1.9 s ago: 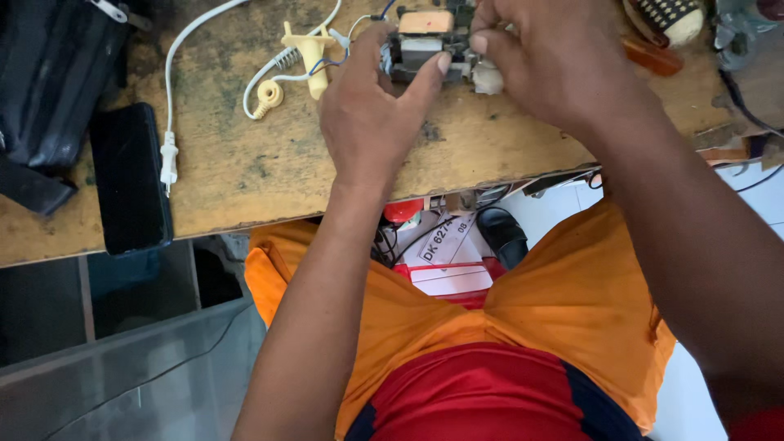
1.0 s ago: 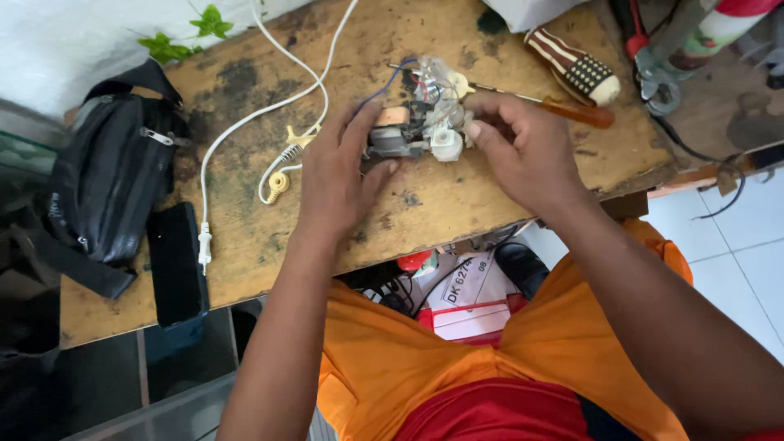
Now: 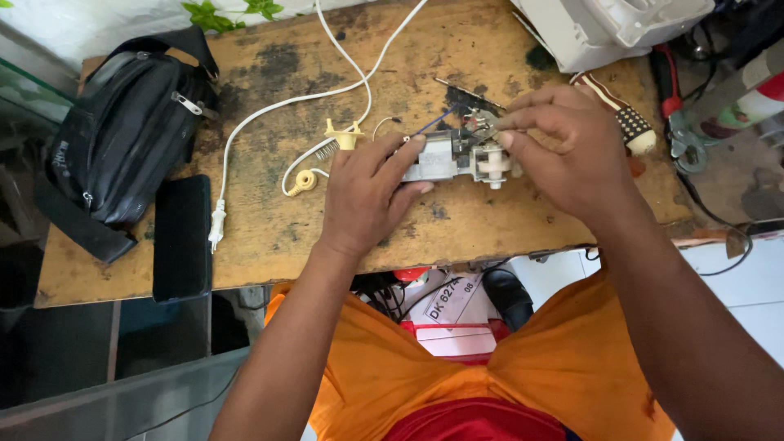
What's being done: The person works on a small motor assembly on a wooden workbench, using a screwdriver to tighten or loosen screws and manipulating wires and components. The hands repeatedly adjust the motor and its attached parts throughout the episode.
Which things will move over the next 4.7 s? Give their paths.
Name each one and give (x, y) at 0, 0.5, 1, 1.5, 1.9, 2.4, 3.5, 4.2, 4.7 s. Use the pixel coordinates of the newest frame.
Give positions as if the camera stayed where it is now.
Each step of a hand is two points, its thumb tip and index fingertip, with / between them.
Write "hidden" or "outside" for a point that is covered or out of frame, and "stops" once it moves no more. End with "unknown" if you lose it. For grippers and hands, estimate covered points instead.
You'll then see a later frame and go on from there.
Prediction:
right hand: (502, 136)/(507, 127) (475, 145)/(477, 141) (470, 136)/(478, 142) (472, 137)/(474, 138) (463, 136)/(468, 147) (468, 140)/(478, 136) (460, 131)/(468, 141) (465, 134)/(469, 131) (470, 128)/(472, 129)

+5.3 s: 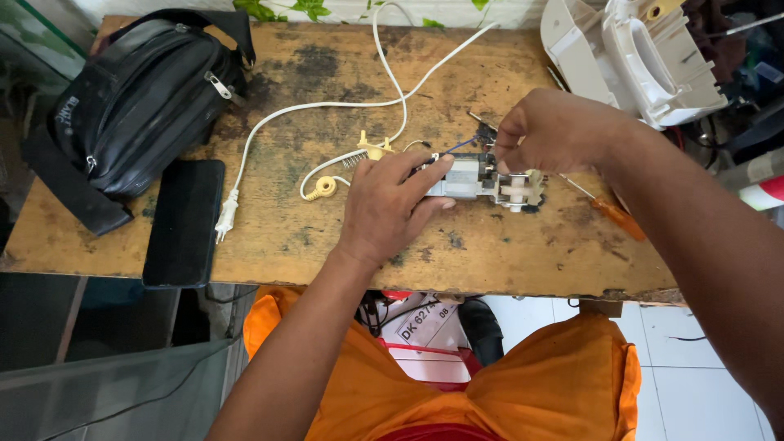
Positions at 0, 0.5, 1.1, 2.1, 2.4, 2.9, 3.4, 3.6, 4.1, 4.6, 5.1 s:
left hand: (449, 199)/(450, 161) (446, 195)/(447, 158) (448, 192)/(443, 151) (447, 188)/(440, 149) (447, 188)/(441, 147) (449, 189)/(442, 147) (449, 191)/(444, 152) (448, 192)/(443, 152) stops
right hand: (499, 169)/(505, 169) (495, 167)/(506, 166) (496, 157)/(496, 160) (489, 144)/(502, 153) (485, 148)/(498, 148) (512, 145)/(506, 141) (500, 156)/(493, 155) (495, 157)/(491, 153) (489, 150)/(499, 148) (483, 161)/(494, 155) (485, 151)/(489, 150)

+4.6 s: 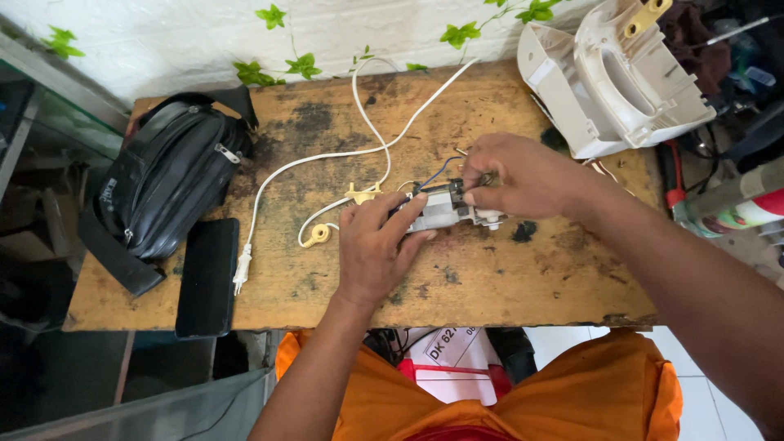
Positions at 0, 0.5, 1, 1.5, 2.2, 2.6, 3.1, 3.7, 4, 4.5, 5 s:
right hand: (467, 201)/(477, 194) (467, 193)/(471, 191) (466, 198)/(475, 190) (463, 195)/(471, 196) (457, 188)/(465, 183) (464, 189)/(472, 190) (468, 193)/(468, 189) (462, 188)/(465, 195) (467, 187)/(464, 189) (466, 187)/(474, 192) (467, 196)/(477, 195)

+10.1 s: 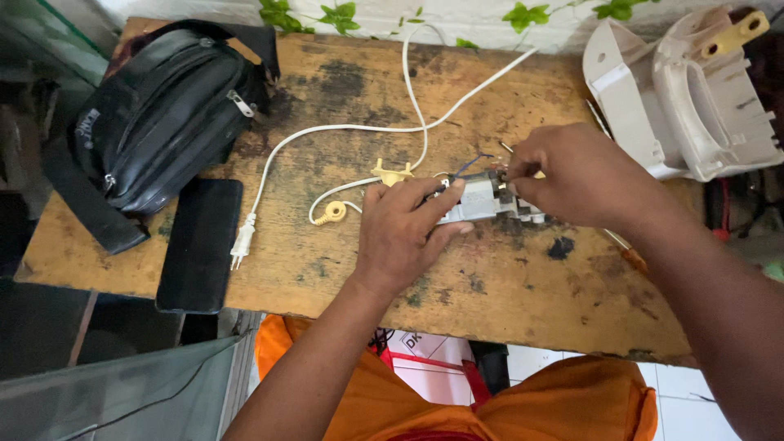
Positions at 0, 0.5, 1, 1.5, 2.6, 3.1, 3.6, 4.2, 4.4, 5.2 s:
right hand: (520, 184)/(515, 187) (520, 180)/(512, 185) (519, 189)/(516, 193) (523, 180)/(520, 191) (516, 179)/(518, 188) (519, 178)/(526, 186) (516, 187)/(533, 188) (515, 187)/(523, 194) stops

